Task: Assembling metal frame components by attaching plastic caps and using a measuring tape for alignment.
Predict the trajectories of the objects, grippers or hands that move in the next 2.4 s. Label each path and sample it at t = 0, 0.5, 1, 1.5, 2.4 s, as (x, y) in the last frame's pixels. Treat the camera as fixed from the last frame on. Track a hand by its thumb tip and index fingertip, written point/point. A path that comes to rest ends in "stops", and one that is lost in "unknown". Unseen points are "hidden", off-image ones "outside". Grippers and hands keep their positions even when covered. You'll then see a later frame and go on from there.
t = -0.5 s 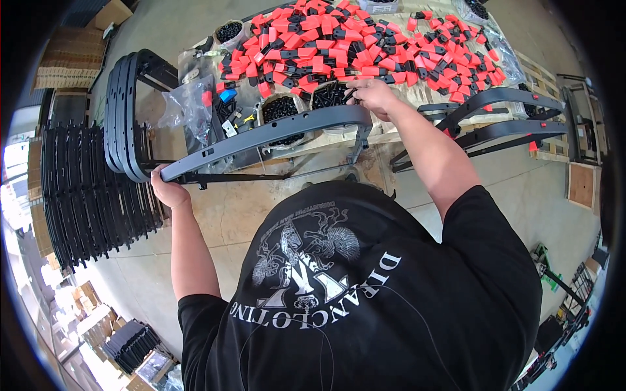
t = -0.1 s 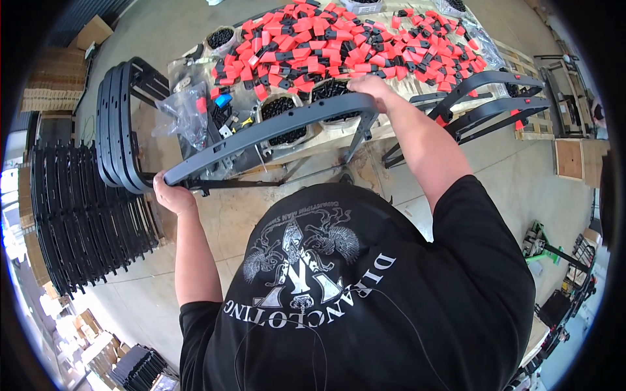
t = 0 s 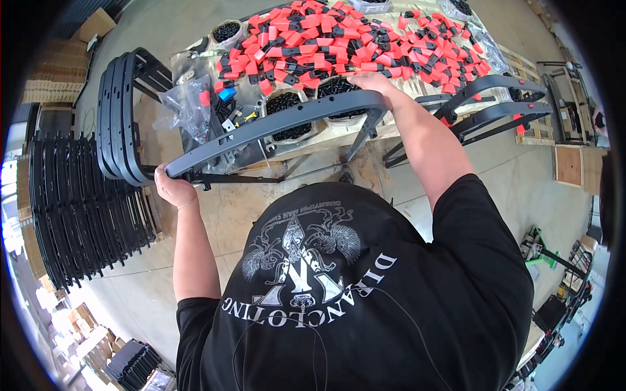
left hand: (158, 172)/(171, 165) (159, 174)/(172, 167) (158, 175)/(170, 166) (273, 162)/(272, 160) (299, 125)/(299, 119)
right hand: (351, 80)/(350, 83) (359, 113)/(360, 107) (361, 82)/(359, 89) (401, 156)/(397, 159) (392, 219)/(389, 221)

